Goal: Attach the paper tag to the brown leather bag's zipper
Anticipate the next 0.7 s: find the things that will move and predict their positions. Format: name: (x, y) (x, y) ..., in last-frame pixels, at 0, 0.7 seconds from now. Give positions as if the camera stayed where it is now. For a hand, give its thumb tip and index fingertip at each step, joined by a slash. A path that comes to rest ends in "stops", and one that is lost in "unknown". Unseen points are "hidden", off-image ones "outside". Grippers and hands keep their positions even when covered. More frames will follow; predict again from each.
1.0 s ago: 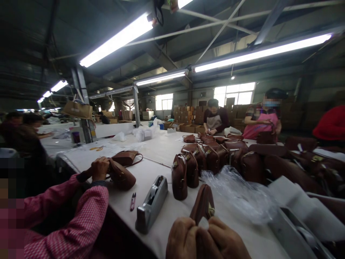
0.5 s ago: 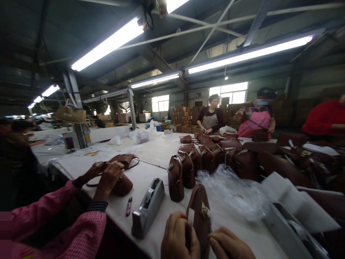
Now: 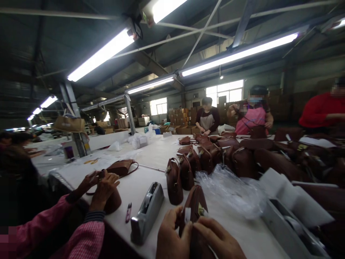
left hand: (189, 222)/(187, 211) (184, 217)/(181, 208)

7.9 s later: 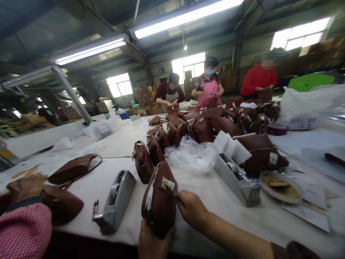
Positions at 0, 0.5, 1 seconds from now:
white paper tag: (149, 201) (149, 202) (156, 192)
right hand: (179, 200)/(177, 206) (167, 248)/(165, 245) (181, 197)/(178, 191)

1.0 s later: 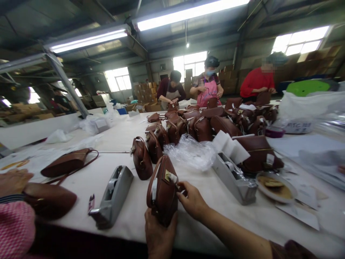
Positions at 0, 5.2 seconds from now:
white paper tag: (154, 189) (161, 182)
left hand: (172, 210)/(159, 205) (167, 212)/(167, 216)
right hand: (180, 194)/(177, 187) (185, 224)/(185, 230)

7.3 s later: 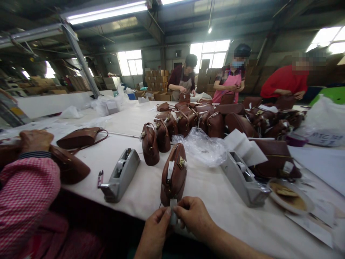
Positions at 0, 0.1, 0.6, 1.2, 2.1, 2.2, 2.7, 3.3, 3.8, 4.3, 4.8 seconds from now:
white paper tag: (174, 212) (173, 211) (177, 225) (176, 214) (177, 211) (179, 211) (179, 214) (175, 213) (175, 211) (174, 213) (172, 213)
left hand: (172, 207)/(175, 211) (172, 206)/(176, 209) (173, 205)/(176, 208) (171, 205)/(172, 210) (170, 202)/(172, 209) (171, 202)/(175, 208) (169, 205)/(171, 207) (169, 208)/(167, 215) (174, 209)/(173, 217) (173, 208)/(174, 208) (170, 205)/(171, 208)
right hand: (175, 208)/(176, 213) (175, 206)/(175, 211) (180, 219)/(181, 225) (178, 207)/(180, 214) (180, 204)/(181, 213) (182, 204)/(183, 213) (183, 207)/(182, 214) (177, 206)/(178, 215) (173, 203)/(175, 212) (176, 205)/(174, 213) (174, 205)/(174, 209)

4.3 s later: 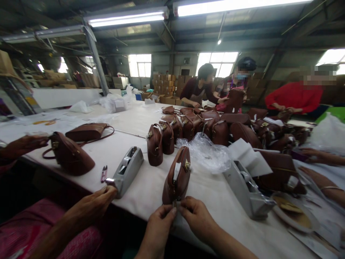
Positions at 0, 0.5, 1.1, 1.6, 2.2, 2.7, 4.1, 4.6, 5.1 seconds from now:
left hand: (177, 209)/(176, 209) (173, 206)/(174, 209) (172, 207)/(172, 213) (171, 206)/(173, 213) (171, 203)/(174, 206) (175, 204)/(177, 206) (174, 203)/(174, 209) (174, 204)/(175, 209) (174, 210)/(178, 207)

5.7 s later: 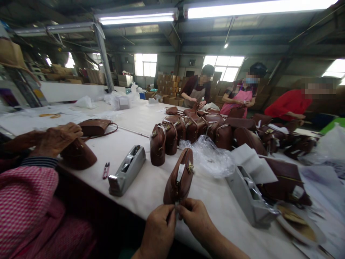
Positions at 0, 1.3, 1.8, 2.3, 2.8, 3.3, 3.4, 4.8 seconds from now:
brown leather bag with gold clasp: (179, 178) (179, 179) (179, 179) (179, 179) (179, 179) (179, 179) (178, 179) (180, 167)
right hand: (179, 207)/(180, 216) (177, 208)/(176, 212) (177, 207)/(177, 213) (178, 208)/(179, 214) (180, 209)/(182, 217) (179, 204)/(177, 213) (179, 204)/(178, 214) (272, 202)/(273, 203)

